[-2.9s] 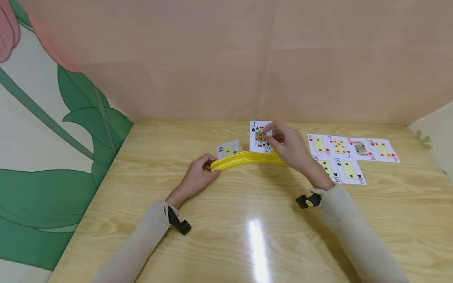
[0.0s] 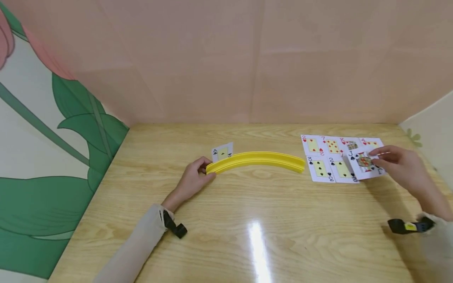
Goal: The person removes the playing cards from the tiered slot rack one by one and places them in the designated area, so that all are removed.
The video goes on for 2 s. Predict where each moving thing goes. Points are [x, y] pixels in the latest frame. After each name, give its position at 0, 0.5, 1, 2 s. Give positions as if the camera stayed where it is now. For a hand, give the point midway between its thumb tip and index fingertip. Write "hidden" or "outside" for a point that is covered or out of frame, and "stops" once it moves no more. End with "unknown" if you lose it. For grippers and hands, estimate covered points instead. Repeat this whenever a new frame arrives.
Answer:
jack of spades playing card: [366, 164] [371, 168] [372, 172] [369, 172]
right hand: [381, 157] [380, 166] [376, 173] [373, 174]

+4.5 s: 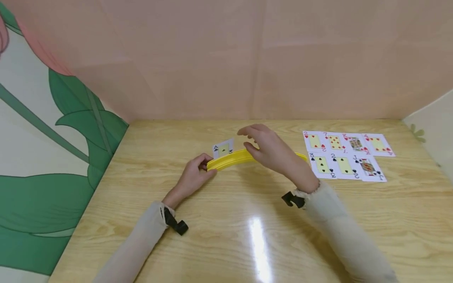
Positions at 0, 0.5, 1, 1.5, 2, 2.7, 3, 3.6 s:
ace of clubs playing card: [224, 150] [221, 153] [221, 155] [226, 151] [232, 146] [238, 143] [247, 144] [272, 153]
right hand: [249, 140] [240, 148] [236, 153] [243, 149] [248, 142] [253, 138] [262, 141] [288, 150]

